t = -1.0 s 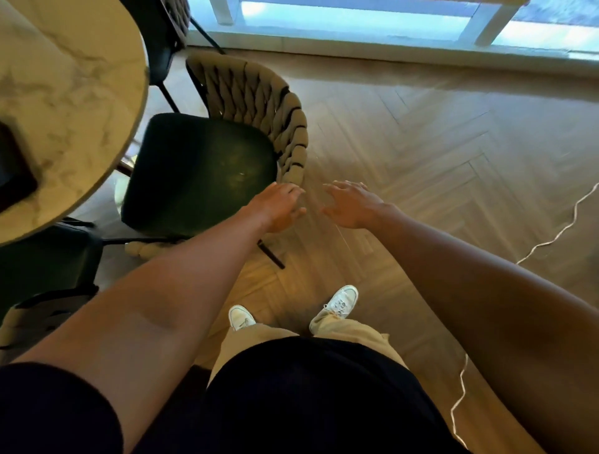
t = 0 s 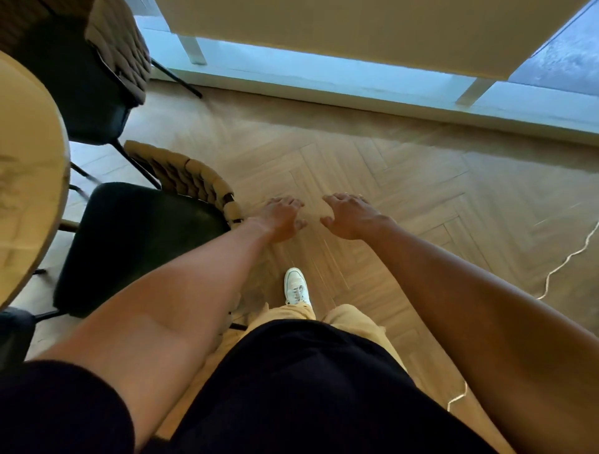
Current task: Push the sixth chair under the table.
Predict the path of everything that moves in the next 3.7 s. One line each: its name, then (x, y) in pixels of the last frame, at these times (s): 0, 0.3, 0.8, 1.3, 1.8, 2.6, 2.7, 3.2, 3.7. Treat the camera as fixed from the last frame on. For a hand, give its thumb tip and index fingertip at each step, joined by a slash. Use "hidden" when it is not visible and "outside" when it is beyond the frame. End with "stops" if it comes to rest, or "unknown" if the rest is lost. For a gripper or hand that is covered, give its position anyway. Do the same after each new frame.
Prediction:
green chair with woven beige backrest: (84, 75) (84, 75) (84, 75) (84, 75) (84, 75) (84, 75) (70, 64) (77, 69) (82, 78)
left hand: (306, 221)/(301, 202) (294, 176)/(286, 160) (267, 101)/(249, 96) (222, 74)/(203, 75) (164, 33)/(149, 37) (100, 12)/(86, 18) (102, 17)/(90, 26) (107, 29)/(94, 38) (114, 42)/(100, 50)
right hand: (321, 217)/(326, 194) (305, 168)/(305, 147) (277, 84)/(266, 71) (227, 56)/(214, 49) (166, 20)/(155, 16) outside/(87, 0) (108, 6)/(90, 7) (117, 9)/(104, 14) (123, 20)/(110, 27)

